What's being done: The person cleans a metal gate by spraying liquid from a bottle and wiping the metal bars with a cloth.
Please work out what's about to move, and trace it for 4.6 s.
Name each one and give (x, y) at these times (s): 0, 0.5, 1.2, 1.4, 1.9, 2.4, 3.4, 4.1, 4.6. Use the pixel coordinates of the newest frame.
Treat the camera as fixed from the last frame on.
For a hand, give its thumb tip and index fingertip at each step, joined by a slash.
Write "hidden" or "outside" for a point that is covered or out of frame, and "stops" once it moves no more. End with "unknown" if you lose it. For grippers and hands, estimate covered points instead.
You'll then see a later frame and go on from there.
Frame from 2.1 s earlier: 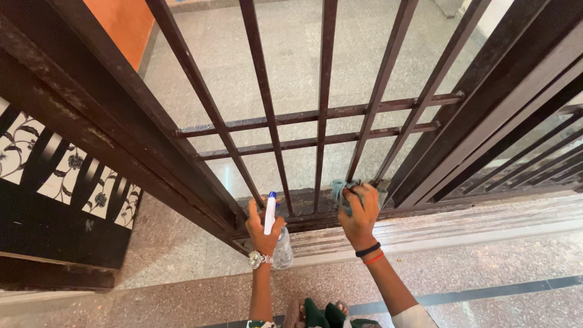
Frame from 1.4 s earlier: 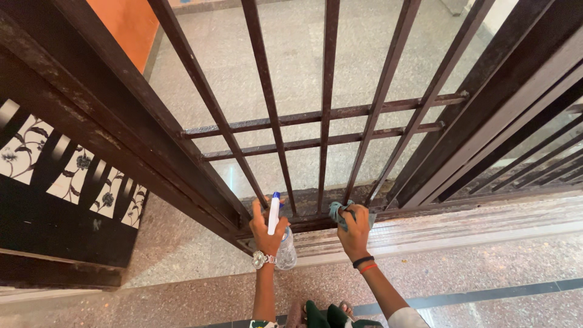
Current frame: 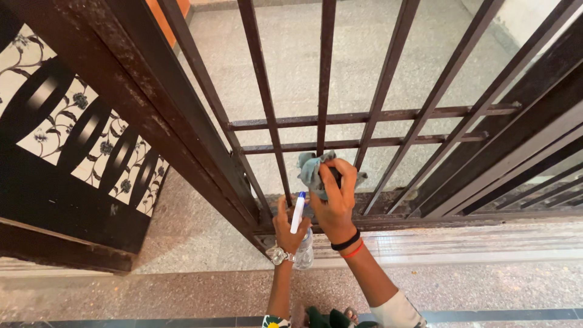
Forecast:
grey-blue cloth: (317, 172) (318, 184) (317, 209) (317, 213) (321, 203) (320, 171) (319, 190) (316, 206) (319, 213)
left hand: (306, 214)/(293, 193) (307, 216)/(293, 196) (305, 215)/(294, 197) (306, 216)/(295, 198) (305, 215)/(294, 197) (304, 218)/(293, 196) (303, 218)/(293, 197) (301, 217)/(297, 196) (303, 205)/(302, 186)
right hand: (316, 180)/(320, 165) (309, 189)/(325, 172) (311, 213)/(322, 200) (311, 219)/(321, 206) (311, 204)/(323, 193) (308, 167)/(322, 157) (309, 193)/(322, 182) (310, 211)/(316, 202) (313, 220)/(322, 205)

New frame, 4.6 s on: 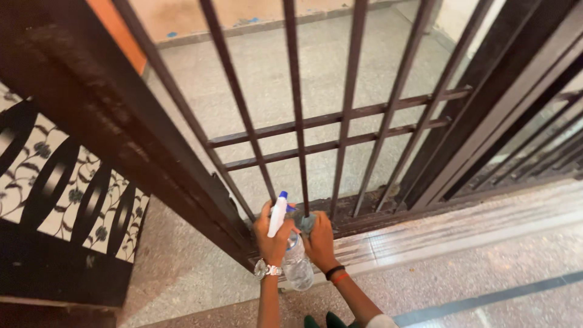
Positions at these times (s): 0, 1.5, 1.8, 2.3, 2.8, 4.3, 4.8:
grey-blue cloth: (306, 223) (304, 178) (304, 185) (309, 201) (314, 215) (308, 176) (305, 181)
right hand: (301, 232)/(307, 215) (291, 181)/(306, 169) (294, 186)/(306, 174) (297, 201)/(309, 191) (306, 217)/(317, 202) (297, 178)/(305, 172) (296, 181)/(305, 176)

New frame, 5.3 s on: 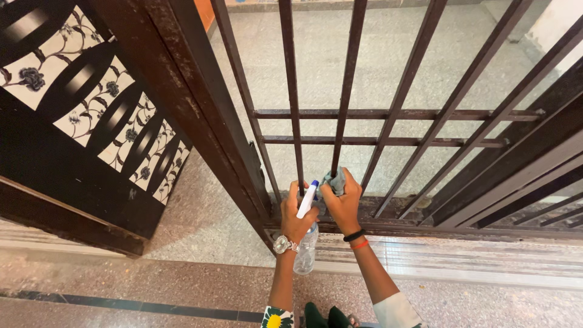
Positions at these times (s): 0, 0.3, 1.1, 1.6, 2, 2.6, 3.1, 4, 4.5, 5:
grey-blue cloth: (334, 182) (333, 186) (330, 202) (330, 205) (338, 195) (338, 159) (332, 156) (335, 166) (334, 180) (331, 193)
right hand: (325, 183)/(331, 183) (326, 189)/(329, 187) (321, 206)/(319, 196) (322, 209)/(326, 205) (325, 195)/(336, 189) (323, 150)/(334, 153) (322, 149)/(324, 153) (322, 159)/(327, 165) (322, 173)/(330, 179) (321, 188)/(327, 193)

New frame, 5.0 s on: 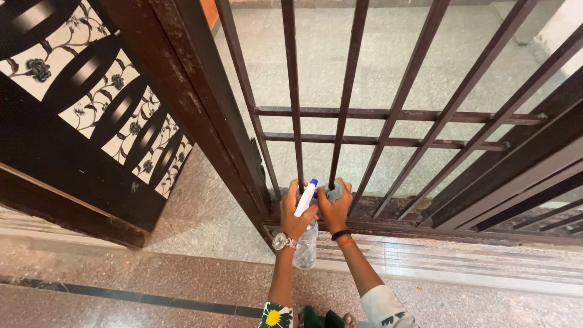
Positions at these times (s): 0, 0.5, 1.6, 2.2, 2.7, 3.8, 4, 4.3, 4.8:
grey-blue cloth: (332, 192) (331, 198) (336, 184) (330, 166) (328, 176) (325, 204) (326, 204) (324, 217) (335, 195)
right hand: (322, 187)/(328, 192) (320, 192)/(323, 195) (326, 181)/(340, 166) (315, 152)/(322, 167) (316, 163)/(320, 173) (312, 207)/(321, 198) (312, 212)/(325, 198) (323, 229)/(328, 205) (339, 194)/(358, 178)

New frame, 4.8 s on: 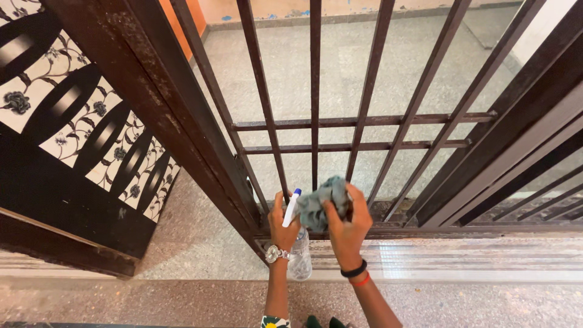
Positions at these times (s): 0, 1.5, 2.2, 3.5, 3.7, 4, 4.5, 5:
grey-blue cloth: (323, 202) (317, 169) (318, 188) (324, 211) (327, 206) (319, 171) (318, 164) (317, 185)
right hand: (326, 200)/(343, 184) (303, 167)/(308, 164) (305, 186)/(309, 183) (314, 219)/(315, 211) (314, 210)/(325, 197) (305, 175)/(322, 163) (303, 169)/(309, 161) (305, 191)/(308, 183)

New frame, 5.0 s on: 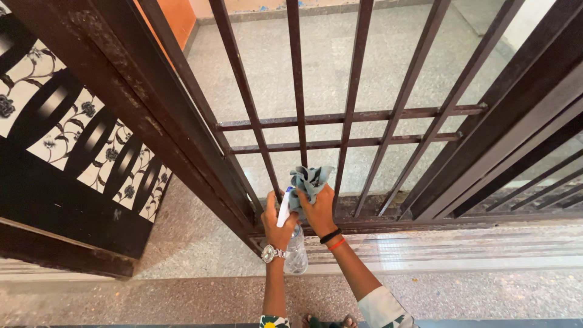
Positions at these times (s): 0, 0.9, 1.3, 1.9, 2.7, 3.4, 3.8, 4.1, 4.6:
clear spray bottle with white and blue nozzle: (292, 234) (291, 239) (291, 241) (291, 242) (290, 241) (290, 246) (293, 261) (297, 269) (296, 241)
grey-blue cloth: (310, 182) (311, 200) (313, 205) (339, 210) (329, 179) (327, 209) (330, 220) (340, 205) (343, 173)
left hand: (294, 209)/(284, 193) (293, 212)/(285, 192) (294, 213)/(286, 193) (291, 215)/(283, 198) (292, 215)/(284, 196) (291, 222)/(275, 193) (289, 239)/(293, 225) (291, 243)/(294, 228) (295, 218)/(292, 189)
right hand: (298, 189)/(300, 181) (305, 209)/(304, 200) (309, 216)/(305, 208) (348, 219)/(356, 198) (327, 192)/(333, 170) (331, 220)/(330, 205) (333, 226)/(333, 215) (342, 213)/(342, 199) (341, 177)/(349, 162)

